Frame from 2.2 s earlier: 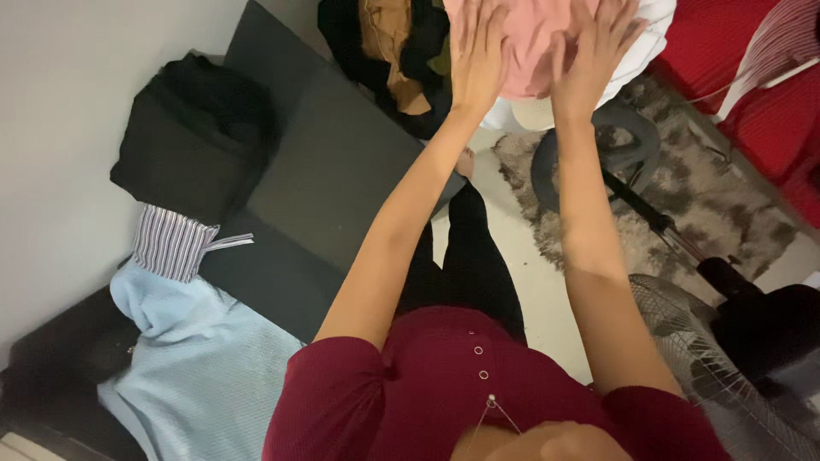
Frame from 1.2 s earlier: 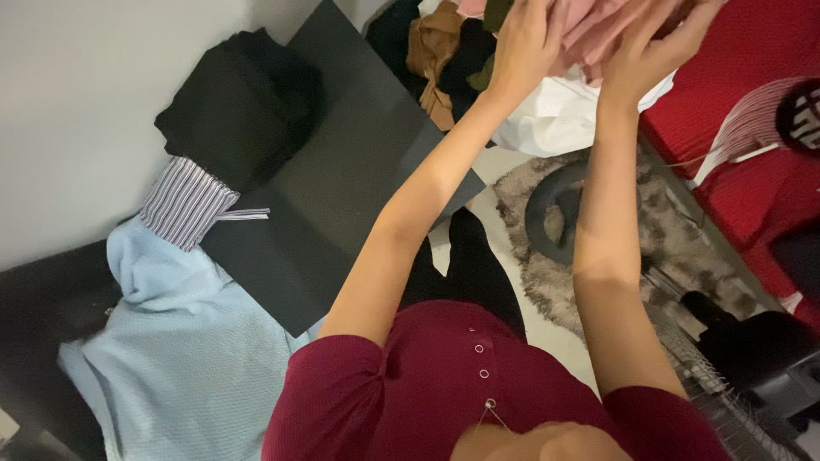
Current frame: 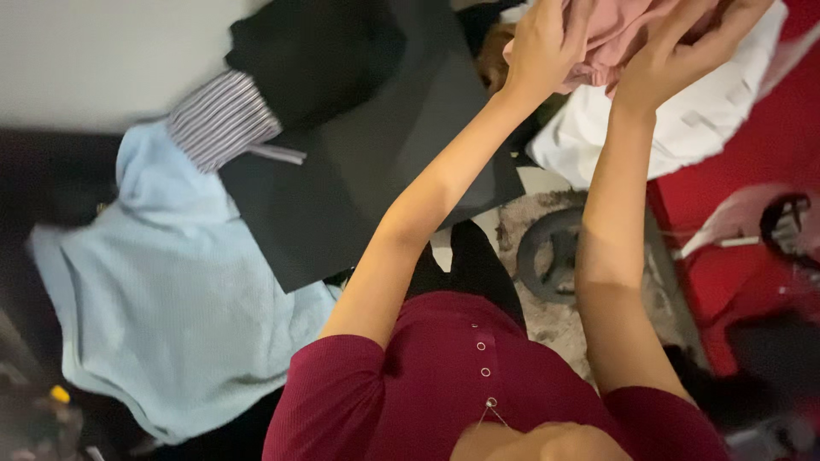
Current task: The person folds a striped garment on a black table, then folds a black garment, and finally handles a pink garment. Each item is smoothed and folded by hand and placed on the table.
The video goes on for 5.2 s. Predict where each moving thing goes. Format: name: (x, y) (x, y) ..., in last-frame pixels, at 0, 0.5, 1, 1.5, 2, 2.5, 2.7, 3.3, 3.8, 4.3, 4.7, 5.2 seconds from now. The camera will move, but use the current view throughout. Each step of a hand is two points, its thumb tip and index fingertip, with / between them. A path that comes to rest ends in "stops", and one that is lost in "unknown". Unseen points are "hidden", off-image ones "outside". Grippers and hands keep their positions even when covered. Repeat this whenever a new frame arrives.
pink shorts with white trim: (610, 36) (429, 38) (352, 63) (362, 94) (400, 93) (400, 95) (393, 98) (398, 99) (405, 98) (392, 103) (372, 111) (367, 117)
left hand: (588, 7)/outside (385, 24)/(373, 9) (315, 59)/(299, 49) (331, 107)/(324, 100) (365, 120)/(361, 117) (366, 122)/(360, 118) (365, 133)/(353, 118) (426, 144)/(420, 127) (421, 138)/(420, 125) (386, 143)/(377, 126) (310, 147)/(303, 129) (308, 162)/(305, 154)
right hand: outside outside (378, 0)/outside (361, 79)/(365, 76) (389, 101)/(392, 95) (387, 100)/(389, 94) (387, 99)/(386, 94) (439, 112)/(434, 102) (440, 123)/(436, 108) (443, 103)/(444, 84) (449, 59)/(446, 43) (454, 48)/(449, 30)

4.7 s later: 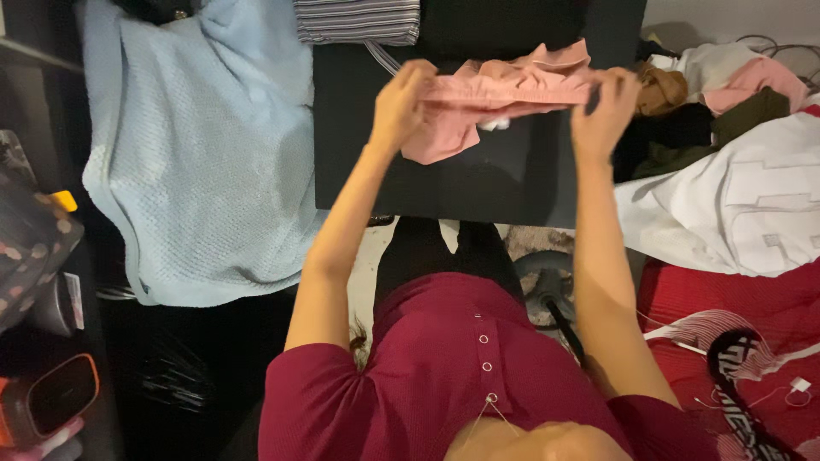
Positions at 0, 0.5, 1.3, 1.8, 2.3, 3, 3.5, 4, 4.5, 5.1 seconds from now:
pink shorts with white trim: (496, 97) (505, 103) (498, 112) (497, 108) (498, 105) (550, 54) (565, 72) (554, 188) (519, 132) (500, 110)
left hand: (420, 94)/(431, 75) (418, 109)/(419, 99) (542, 93)/(538, 78) (520, 75)/(526, 71) (521, 73)/(520, 61) (418, 21)/outside (411, 58)/(421, 44) (420, 171)/(432, 165) (420, 106)/(428, 102) (428, 61)/(423, 39)
right hand: (583, 93)/(593, 80) (620, 93)/(631, 78) (537, 96)/(564, 72) (532, 107)/(539, 71) (510, 99)/(516, 74) (738, 16)/outside (798, 55)/(800, 35) unknown

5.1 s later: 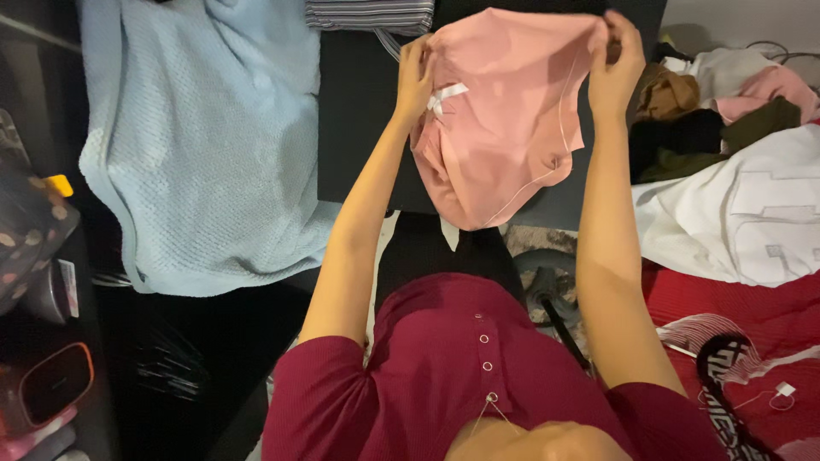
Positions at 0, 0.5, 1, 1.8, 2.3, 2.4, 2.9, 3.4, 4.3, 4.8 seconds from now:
pink shorts with white trim: (506, 113) (503, 117) (500, 120) (499, 122) (498, 118) (501, 119) (499, 134) (503, 130) (504, 111) (482, 139)
left hand: (435, 59)/(430, 37) (419, 138)/(416, 119) (407, 144)/(406, 138) (405, 153)/(398, 156) (400, 146)/(403, 149) (407, 155)/(410, 155) (402, 182)/(398, 174) (445, 86)/(434, 68) (426, 29)/(431, 16) (398, 76)/(406, 64)
right hand: (602, 38)/(612, 15) (571, 162)/(580, 148) (559, 171)/(561, 164) (519, 193)/(552, 188) (515, 180)/(524, 173) (529, 179)/(541, 170) (523, 205)/(537, 199) (578, 67)/(605, 39) (609, 39)/(623, 42) (518, 181)/(516, 172)

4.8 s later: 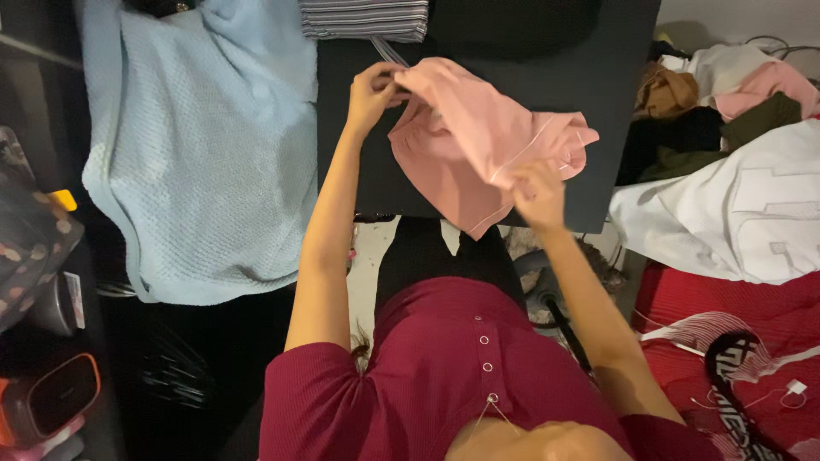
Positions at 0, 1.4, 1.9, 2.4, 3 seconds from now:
pink shorts with white trim: (480, 141) (474, 155) (474, 160) (472, 162) (494, 133)
left hand: (394, 79)/(403, 67) (390, 134)/(386, 125) (428, 92)/(426, 74) (428, 106)/(424, 88) (424, 106)/(410, 96)
right hand: (518, 182)/(516, 173) (476, 229)/(472, 220) (561, 150)/(577, 134) (558, 150)/(568, 146) (580, 67)/(590, 62)

